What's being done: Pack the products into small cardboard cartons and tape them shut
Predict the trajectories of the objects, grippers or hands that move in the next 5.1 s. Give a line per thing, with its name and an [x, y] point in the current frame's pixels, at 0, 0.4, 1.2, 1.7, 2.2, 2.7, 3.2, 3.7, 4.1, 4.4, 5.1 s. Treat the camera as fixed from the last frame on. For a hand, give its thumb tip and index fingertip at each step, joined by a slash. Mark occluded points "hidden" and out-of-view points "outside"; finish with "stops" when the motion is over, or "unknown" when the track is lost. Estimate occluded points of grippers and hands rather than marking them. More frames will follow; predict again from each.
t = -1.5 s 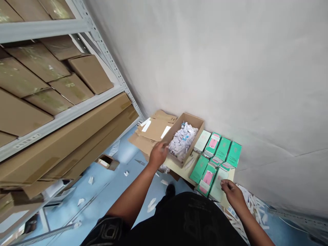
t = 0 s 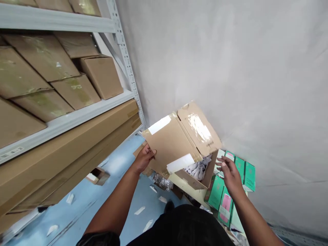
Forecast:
small brown cardboard carton: [180, 140] [233, 175] hidden hidden hidden hidden hidden hidden hidden hidden hidden
left hand: [156, 151]/[157, 144] [202, 161]/[205, 155] outside outside outside outside outside outside outside outside outside
right hand: [222, 163]/[221, 158] [273, 199]/[275, 192] unknown

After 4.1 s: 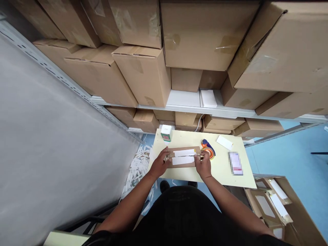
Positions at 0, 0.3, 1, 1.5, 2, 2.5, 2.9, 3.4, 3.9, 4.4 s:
small brown cardboard carton: [183, 157] [184, 158] [184, 156] [181, 156] [170, 164] stops
blue and orange tape dispenser: [208, 149] [208, 149] [207, 153] [214, 151] [184, 151] [182, 153] [181, 152] [177, 155] stops
left hand: [170, 159]/[171, 153] [172, 159]/[176, 156] [179, 158]/[179, 158] [178, 157]/[180, 155] [172, 150]/[176, 154] [173, 149]/[174, 153] [171, 147]/[172, 152] [161, 152]/[163, 156] [167, 159]/[165, 152] [178, 169]/[174, 146]
right hand: [196, 155]/[199, 155] [202, 156]/[200, 155] [209, 154]/[211, 153] [216, 154]/[219, 149] [192, 157]/[187, 146] [187, 159]/[183, 148] [185, 159]/[184, 147] [184, 161]/[180, 149] stops

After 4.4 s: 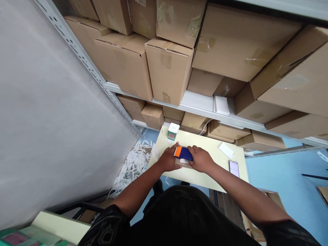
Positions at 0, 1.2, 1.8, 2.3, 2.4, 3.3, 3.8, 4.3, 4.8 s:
small brown cardboard carton: [183, 162] [201, 153] [200, 152] [201, 152] [201, 153] [200, 154] [202, 157] [201, 157] [199, 159]
blue and orange tape dispenser: [183, 153] [217, 161] [212, 165] [213, 161] [213, 161] [213, 161] [210, 166] [209, 166] [212, 162]
left hand: [182, 168]/[181, 145] [183, 164]/[183, 144] [179, 154]/[177, 141] [177, 149]/[178, 147] [177, 151]/[179, 147] [177, 152]/[177, 153] [177, 157]/[175, 155] [177, 159]/[176, 154] [175, 158]/[176, 155]
right hand: [191, 161]/[188, 149] [224, 167]/[218, 153] [215, 165]/[214, 165] [211, 157]/[203, 161] [213, 158]/[204, 158] [212, 161]/[204, 159] [212, 168]/[216, 166] [213, 166]/[215, 166] [207, 165]/[205, 163]

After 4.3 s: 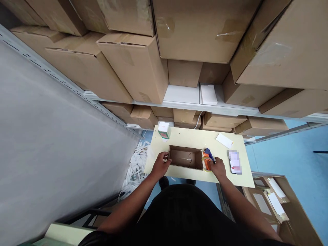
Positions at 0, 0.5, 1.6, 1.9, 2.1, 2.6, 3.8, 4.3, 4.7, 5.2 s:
small brown cardboard carton: [186, 158] [185, 159] outside outside hidden hidden hidden hidden hidden hidden
left hand: [170, 159]/[168, 154] [167, 159]/[169, 155] outside outside outside unknown
right hand: [210, 160]/[213, 159] [202, 161]/[200, 159] [176, 205]/[173, 192] outside outside outside outside unknown

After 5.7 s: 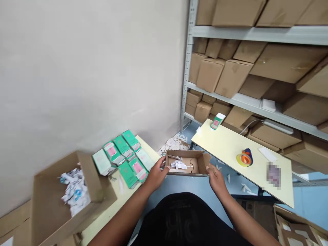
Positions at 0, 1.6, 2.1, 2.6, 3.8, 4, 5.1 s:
small brown cardboard carton: [187, 164] [236, 116] [236, 116] [236, 116] [237, 126] [228, 130] [137, 177]
green and white product box: [218, 121] [216, 118] [226, 119] [226, 133] [220, 141] [212, 143] [152, 171]
crumpled white paper wad: [178, 165] [224, 125] [224, 125] hidden [220, 130] [208, 136] [131, 182]
left hand: [169, 166]/[169, 156] [222, 113]/[218, 110] [224, 105]/[218, 106] [220, 121]/[220, 121] [217, 133]/[214, 132] [209, 142]/[203, 140] [81, 211]/[80, 209]
right hand: [207, 167]/[205, 163] [249, 139]/[247, 141] [245, 118]/[243, 120] [240, 132]/[240, 132] [239, 138]/[236, 140] [230, 136]/[227, 138] [160, 160]/[161, 160]

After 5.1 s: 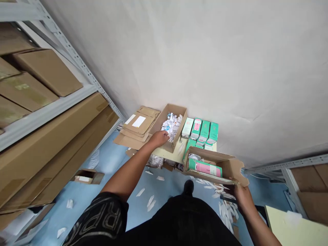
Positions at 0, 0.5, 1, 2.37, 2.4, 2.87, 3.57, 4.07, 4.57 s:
small brown cardboard carton: [211, 167] [211, 136] [198, 135] [288, 226] [298, 235] outside outside outside outside
green and white product box: [205, 168] [203, 144] [195, 142] [256, 217] [262, 223] outside outside outside hidden
crumpled white paper wad: [194, 157] [194, 136] [187, 133] hidden hidden hidden hidden hidden hidden
crumpled white paper wad: hidden [169, 128] [166, 118] [252, 200] [258, 205] outside outside outside hidden
left hand: [169, 137]/[168, 136] [173, 137]/[172, 133] [165, 120]/[166, 120] [239, 183]/[240, 177] [244, 187]/[245, 181] outside outside outside outside
right hand: [229, 177]/[227, 177] [223, 147]/[221, 149] [212, 148]/[211, 151] outside outside outside outside outside outside

